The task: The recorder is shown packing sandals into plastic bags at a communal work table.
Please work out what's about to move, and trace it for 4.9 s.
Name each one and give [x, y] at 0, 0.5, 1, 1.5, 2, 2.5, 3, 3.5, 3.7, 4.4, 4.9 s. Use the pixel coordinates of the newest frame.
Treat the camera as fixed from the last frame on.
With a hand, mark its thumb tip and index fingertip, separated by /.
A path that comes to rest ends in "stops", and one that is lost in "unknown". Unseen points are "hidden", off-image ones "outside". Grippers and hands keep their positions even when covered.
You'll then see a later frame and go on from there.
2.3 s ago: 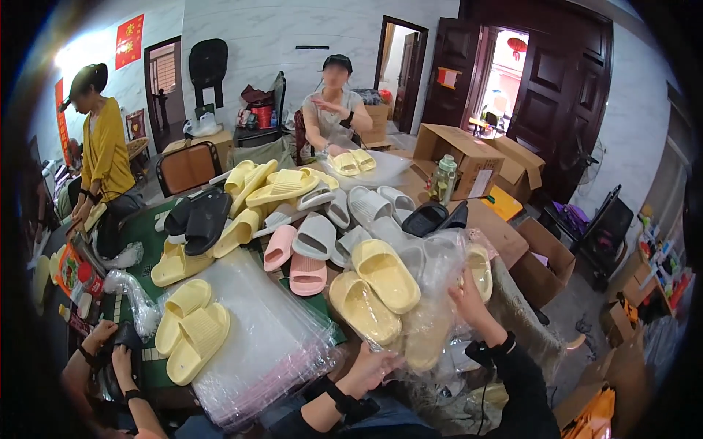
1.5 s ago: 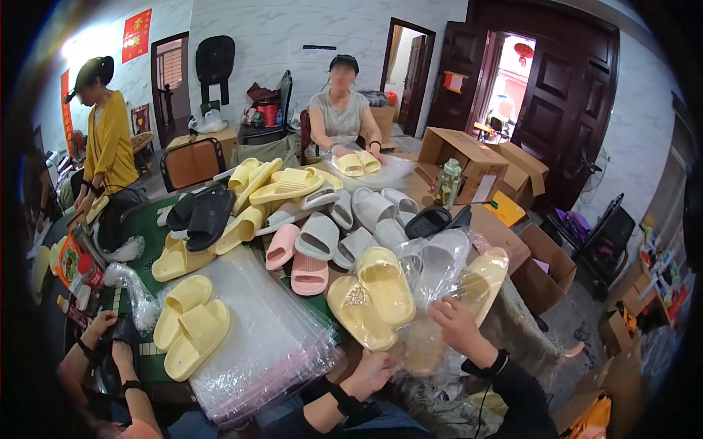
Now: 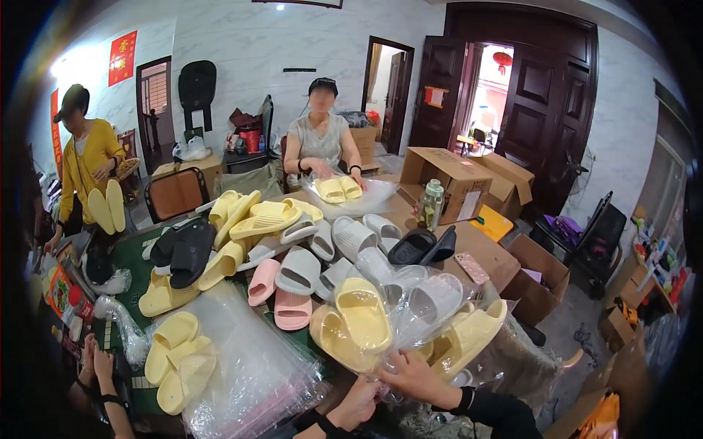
bunch of sandals in clear plastic bags: [404, 320] [406, 320] [402, 321] [399, 321] [400, 321] [398, 322] [403, 323] [402, 324] [402, 324] [404, 323] [442, 325]
left hand: [385, 381]/[387, 368] [378, 389]/[383, 376] [363, 392]/[361, 382] [367, 396]/[367, 386] [368, 398]/[372, 388] [368, 402]/[373, 393] [370, 404]/[376, 399] [371, 406]/[375, 399] [374, 408]/[379, 403] [405, 433]/[406, 429] [442, 427]/[453, 406]
right hand: [393, 378]/[377, 368] [391, 383]/[380, 376] [393, 384]/[381, 377] [394, 382]/[383, 376] [395, 384]/[383, 376] [393, 383]/[381, 377] [396, 380]/[387, 376] [396, 379]/[388, 375] [396, 378]/[387, 374] [410, 368]/[404, 358] [489, 338]/[489, 331]

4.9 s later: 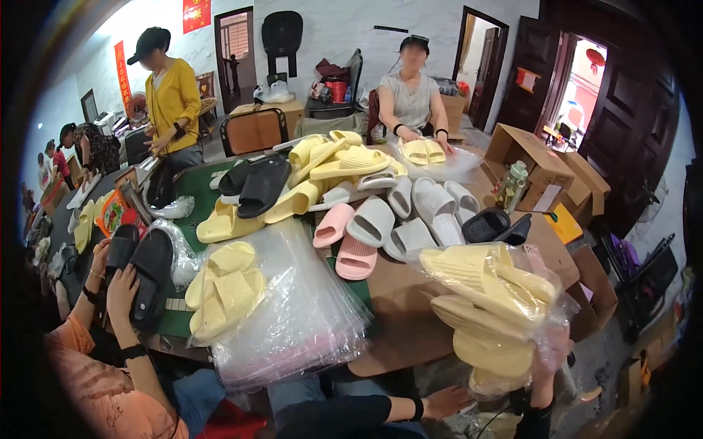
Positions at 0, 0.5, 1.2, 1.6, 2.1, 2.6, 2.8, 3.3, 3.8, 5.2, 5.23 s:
bunch of sandals in clear plastic bags: [497, 311] [542, 350] [566, 348] [517, 379] [505, 387] [490, 386] [483, 381] [484, 381] [486, 388] [473, 394] [472, 393]
left hand: [452, 417]/[472, 399] [441, 400]/[450, 394] [413, 399]/[408, 397] [419, 408]/[417, 407] [432, 407]/[430, 407] [428, 412]/[428, 410] [432, 410]/[439, 408] [427, 412]/[424, 409] [423, 415]/[422, 410] [417, 421]/[417, 415] [415, 421]/[416, 415]
right hand: [535, 338]/[536, 331] [577, 379]/[579, 374] [599, 366]/[611, 352] [535, 390]/[545, 385] [519, 414]/[520, 411] [501, 414]/[510, 406] [497, 406]/[502, 402] [496, 401]/[498, 404] [510, 375]/[525, 370] [483, 373]/[504, 349] [479, 377]/[501, 352]

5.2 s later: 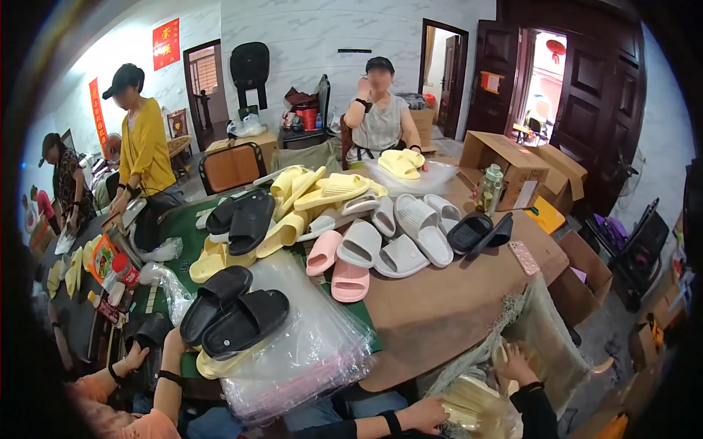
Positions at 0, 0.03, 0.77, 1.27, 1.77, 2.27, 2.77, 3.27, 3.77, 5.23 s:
pair of black slide sandals: [233, 314] [233, 314] [233, 314] [233, 314] [233, 314] [233, 314] [233, 314] [237, 313] [264, 290] [362, 325]
pair of yellow slide sandals: [220, 362] [220, 362] [220, 362] [220, 362] [220, 362] [220, 362] [220, 362] [220, 362] [220, 362] [213, 315]
left hand: [436, 427]/[434, 421] [434, 427]/[433, 421] [441, 421]/[446, 417] [395, 358]/[382, 318] unknown
right hand: [490, 370]/[506, 344] [487, 375]/[504, 347] [464, 400]/[469, 381] [470, 353]/[473, 341] [431, 343]/[428, 326] [439, 328]/[451, 287] [370, 417]/[354, 402] [321, 401]/[307, 380] [324, 400]/[310, 381] [328, 404]/[312, 384]

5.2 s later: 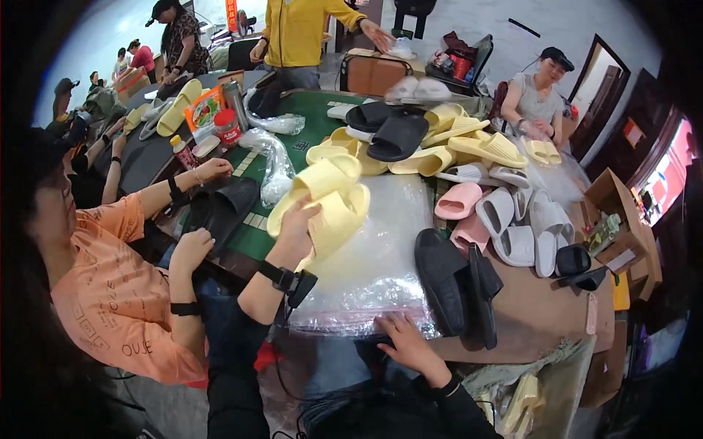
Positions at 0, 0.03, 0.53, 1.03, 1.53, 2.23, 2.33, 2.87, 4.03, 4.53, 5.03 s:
pair of yellow slide sandals: [322, 206] [319, 202] [288, 208] [288, 214] stops
left hand: [322, 208]/[318, 197] [316, 203]/[312, 192] [323, 215]/[292, 188] [357, 309]/[365, 270] [335, 319]/[343, 292] [342, 318]/[340, 298] [340, 317]/[337, 297] [345, 323]/[340, 298] [342, 317]/[338, 296] stops
right hand: [380, 346]/[379, 319] [380, 345]/[379, 319] [375, 344]/[376, 316] [372, 342]/[373, 317] [362, 335]/[369, 312] [361, 328]/[374, 298] stops

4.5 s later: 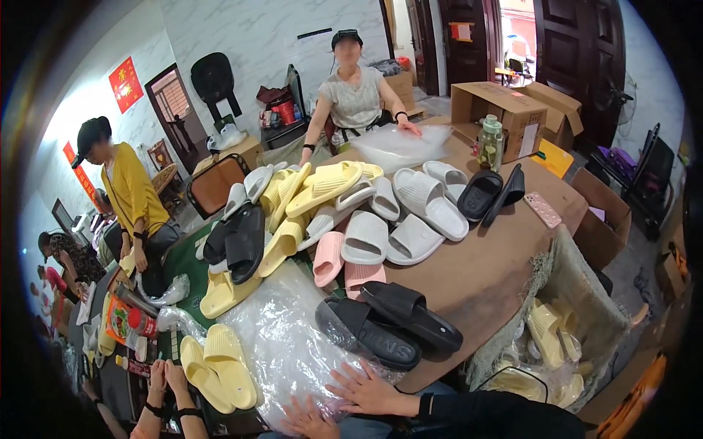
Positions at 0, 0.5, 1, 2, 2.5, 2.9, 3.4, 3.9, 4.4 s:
left hand: [328, 410]/[311, 398] [329, 409]/[311, 395] [328, 411]/[310, 399] [226, 406]/[214, 395] [324, 401]/[310, 390] [320, 402]/[306, 390] [338, 430]/[324, 419] [330, 407]/[314, 394] [328, 407]/[313, 394]
right hand: [342, 408]/[328, 386] [342, 407]/[329, 384] [334, 414]/[331, 380] [290, 416]/[254, 349] [440, 364]/[539, 271] [328, 414]/[320, 376] [215, 405]/[185, 307] [365, 434]/[374, 427] outside/[364, 435]

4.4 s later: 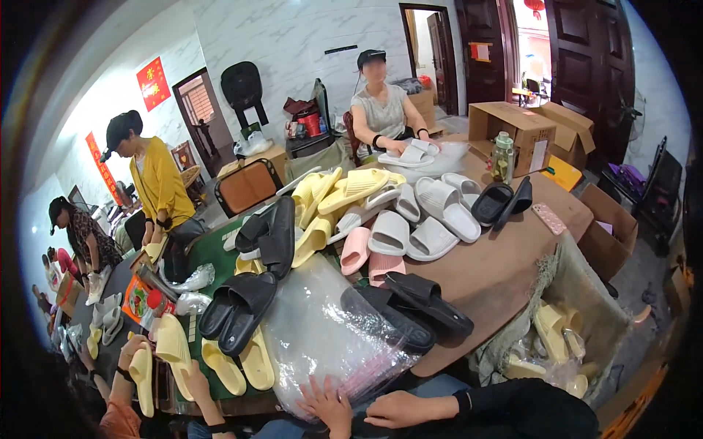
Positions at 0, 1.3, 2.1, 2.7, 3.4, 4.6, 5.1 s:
right hand: [368, 422]/[376, 416] [376, 414]/[383, 409] [377, 414]/[384, 408] [504, 222]/[510, 208] [361, 386]/[344, 369] [312, 366]/[302, 288] [398, 326]/[396, 318]

